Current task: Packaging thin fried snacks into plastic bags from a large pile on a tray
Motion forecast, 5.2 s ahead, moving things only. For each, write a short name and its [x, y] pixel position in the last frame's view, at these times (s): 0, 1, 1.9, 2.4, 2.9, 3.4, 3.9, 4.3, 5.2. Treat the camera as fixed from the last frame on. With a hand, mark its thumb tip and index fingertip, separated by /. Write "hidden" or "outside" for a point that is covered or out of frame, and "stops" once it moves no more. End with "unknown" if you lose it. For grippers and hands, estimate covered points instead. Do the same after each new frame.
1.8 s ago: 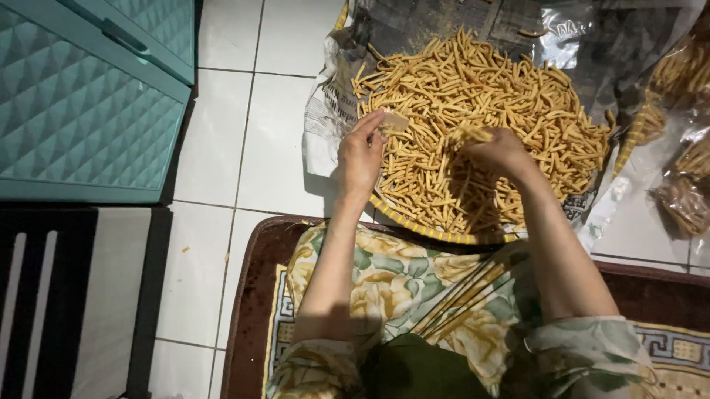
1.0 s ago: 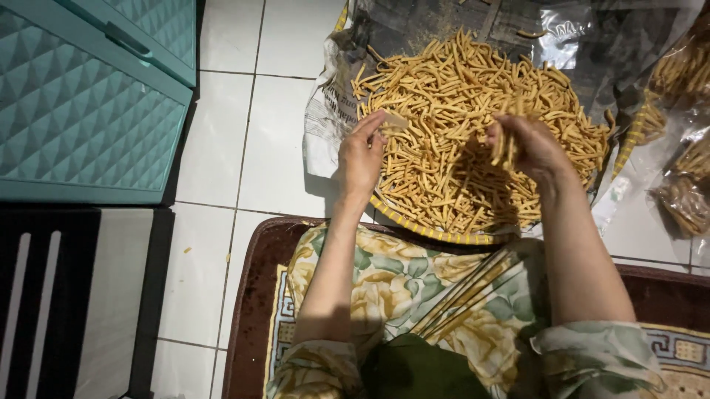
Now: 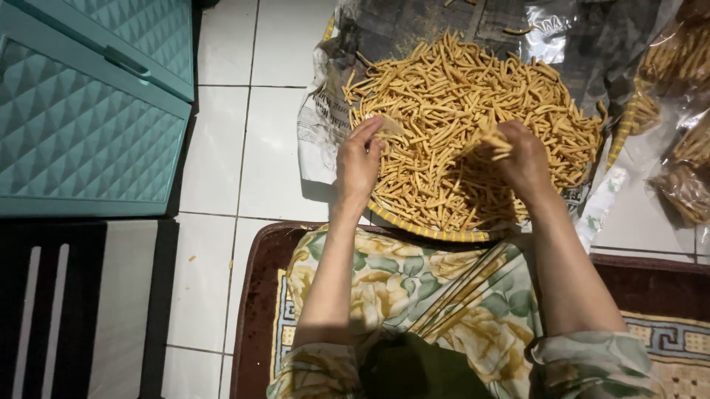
handful of fried snack sticks: [493, 143] [442, 185] [460, 199] [488, 152] [455, 197] [454, 184] [489, 148] [442, 186] [527, 135]
right hand: [487, 150]/[486, 136] [445, 207]/[443, 185] [455, 217]/[459, 202] [475, 169]/[477, 161] [459, 218]/[449, 209] [462, 213]/[456, 187] [465, 162]/[470, 158] [448, 205]/[442, 183] [505, 141]/[513, 125]

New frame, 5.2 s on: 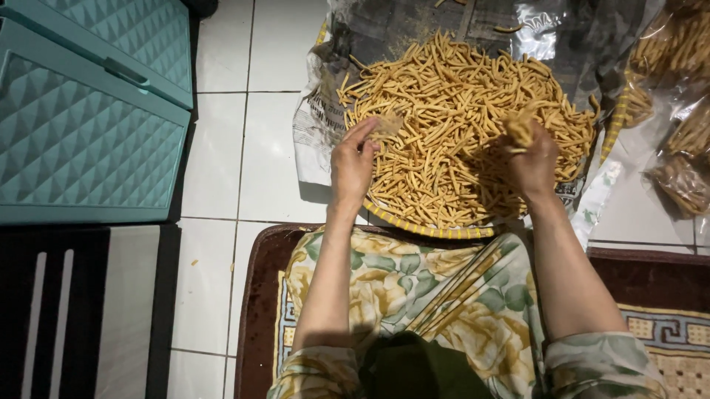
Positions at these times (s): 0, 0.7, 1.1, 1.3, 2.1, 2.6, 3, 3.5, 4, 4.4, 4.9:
small clear plastic bag: [386, 126] [386, 128] [396, 132] [396, 132] [389, 126] [392, 124] [403, 131] [457, 142] [459, 178] [471, 184] [469, 162]
handful of fried snack sticks: [518, 132] [479, 146] [516, 132] [502, 131] [581, 125] [492, 174] [508, 159] [476, 199] [488, 214] [487, 217] [465, 197]
left hand: [371, 146]/[376, 123] [371, 147]/[379, 123] [386, 149]/[393, 126] [386, 148]/[393, 126] [377, 147]/[380, 120] [379, 142]/[381, 116] [395, 146]/[399, 123] [470, 148]/[497, 151] [488, 193]/[497, 186] [490, 194]/[492, 185] [448, 159]/[461, 146]
right hand: [496, 139]/[503, 122] [479, 168]/[481, 145] [495, 145]/[503, 136] [486, 142]/[492, 123] [553, 121]/[565, 109] [494, 171]/[495, 167] [488, 158]/[497, 168] [469, 210]/[466, 196] [472, 222]/[467, 201] [472, 231]/[466, 207] [463, 217]/[464, 204]

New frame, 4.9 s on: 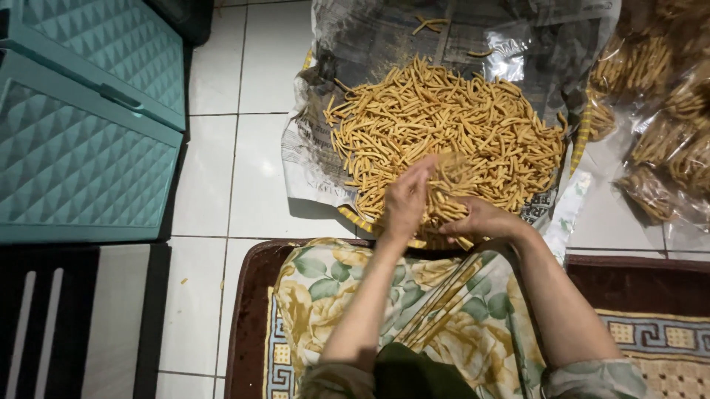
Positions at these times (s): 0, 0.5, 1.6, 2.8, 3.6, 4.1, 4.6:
small clear plastic bag: [446, 175] [426, 181] [421, 175] [419, 171] [429, 169] [426, 167] [422, 169]
handful of fried snack sticks: [446, 208] [426, 206] [432, 196] stops
left hand: [426, 172]/[438, 160] [413, 188]/[430, 167] [423, 198]/[434, 178] [416, 205]/[441, 182] [428, 208]/[445, 174] [423, 193]/[438, 181] [422, 208]/[447, 190]
right hand: [445, 227]/[446, 215] [423, 222]/[422, 209] [419, 223]/[430, 195] [429, 220]/[427, 200] [425, 215]/[432, 177] [430, 211]/[430, 168] [428, 220]/[430, 190]

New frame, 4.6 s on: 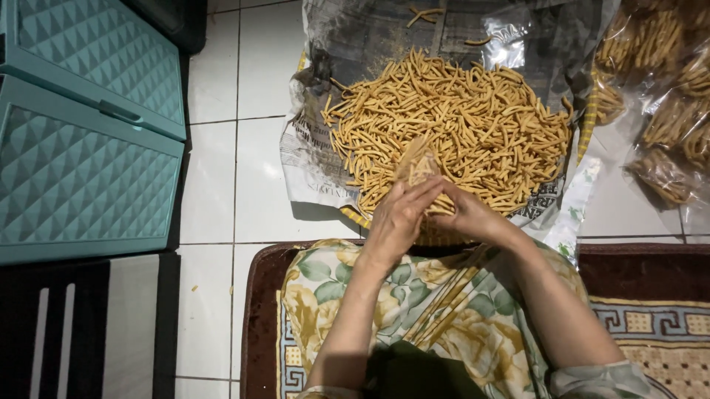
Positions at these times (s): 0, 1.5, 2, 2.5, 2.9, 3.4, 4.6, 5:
small clear plastic bag: [419, 170] [419, 178] [414, 182] [417, 180] [409, 198] [427, 206] [431, 219] [435, 220]
handful of fried snack sticks: [430, 197] [428, 198] [417, 195] [418, 197] [408, 214] [421, 223] [423, 229] [427, 229]
left hand: [421, 209]/[446, 189] [432, 222]/[458, 200] [406, 189]/[417, 157] [406, 176]/[421, 146] [380, 170]/[387, 136] [432, 248]/[431, 206] [439, 253]/[434, 209] [447, 258]/[434, 211]
right hand: [428, 220]/[430, 190] [445, 214]/[435, 163] [442, 195]/[448, 170] [444, 179]/[432, 161] [408, 186]/[424, 187] [438, 146]/[434, 166] [438, 219]/[433, 223] [438, 219]/[437, 212]

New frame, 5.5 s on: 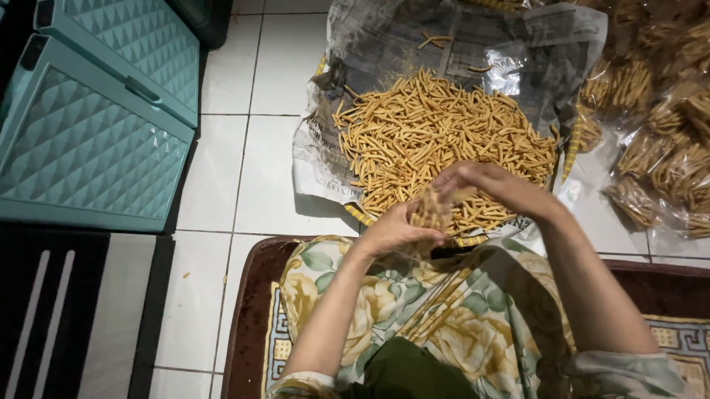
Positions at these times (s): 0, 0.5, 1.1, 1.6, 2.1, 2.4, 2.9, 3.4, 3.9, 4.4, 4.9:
small clear plastic bag: [430, 215] [446, 210] [394, 175] [402, 183] [418, 192] [418, 202] [416, 208] [402, 212] [401, 207] [399, 211] [415, 203]
handful of fried snack sticks: [426, 222] [437, 226] [391, 192] [399, 200] [410, 206] [410, 211] [410, 218] [399, 219] [398, 216] [397, 218] [408, 213]
small pinch of fried snack sticks: hidden hidden [490, 147] [488, 137] [449, 144] [432, 176] [430, 200] [407, 204] [401, 210] hidden hidden
left hand: [439, 242]/[438, 215] [434, 254]/[461, 229] [408, 215]/[396, 197] [414, 221]/[403, 200] [419, 230]/[413, 200] [418, 235]/[415, 205] [419, 239]/[419, 212] [413, 230]/[412, 207] [414, 225]/[414, 201] [414, 228]/[413, 202] [412, 229]/[424, 214]
right hand: [448, 171]/[435, 189] [477, 165]/[480, 183] [485, 162]/[483, 158] [489, 134]/[493, 125] [456, 148]/[451, 140] [436, 179]/[431, 173] [439, 187]/[434, 187] [418, 199]/[413, 197] [415, 193]/[409, 191] [404, 204]/[392, 197] [432, 184]/[431, 184]

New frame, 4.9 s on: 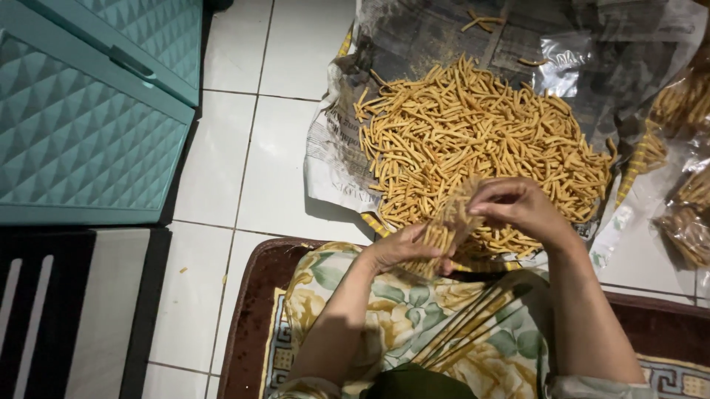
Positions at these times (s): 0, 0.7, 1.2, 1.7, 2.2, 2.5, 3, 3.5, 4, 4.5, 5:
small clear plastic bag: [447, 228] [356, 159] [352, 157] [396, 164] [424, 184] [426, 181] [432, 184] [425, 208] [425, 212] [425, 217] [423, 222]
handful of fried snack sticks: [438, 239] [355, 183] [354, 181] [393, 190] [413, 205] [413, 201] [419, 203] [416, 220] [416, 224] [414, 227] [412, 229]
few long fried snack sticks: hidden hidden [394, 134] [468, 100] [483, 110] [492, 115] [466, 141] [453, 175] [453, 187] [457, 191] [448, 203]
left hand: [441, 258]/[455, 238] [375, 190]/[353, 172] [380, 183]/[352, 165] [411, 201]/[404, 186] [423, 224]/[424, 200] [424, 226]/[420, 205] [425, 227]/[421, 198] [427, 231]/[431, 202] [429, 222]/[437, 200] [427, 226]/[436, 208] [426, 231]/[436, 210]
right hand: [472, 211]/[470, 210] [403, 151]/[411, 149] [386, 144]/[391, 143] [459, 108]/[465, 101] [474, 112]/[478, 107] [486, 115]/[489, 113] [470, 143]/[470, 136] [458, 175]/[450, 180] [453, 176]/[446, 179] [458, 182]/[452, 180] [451, 196]/[444, 196]

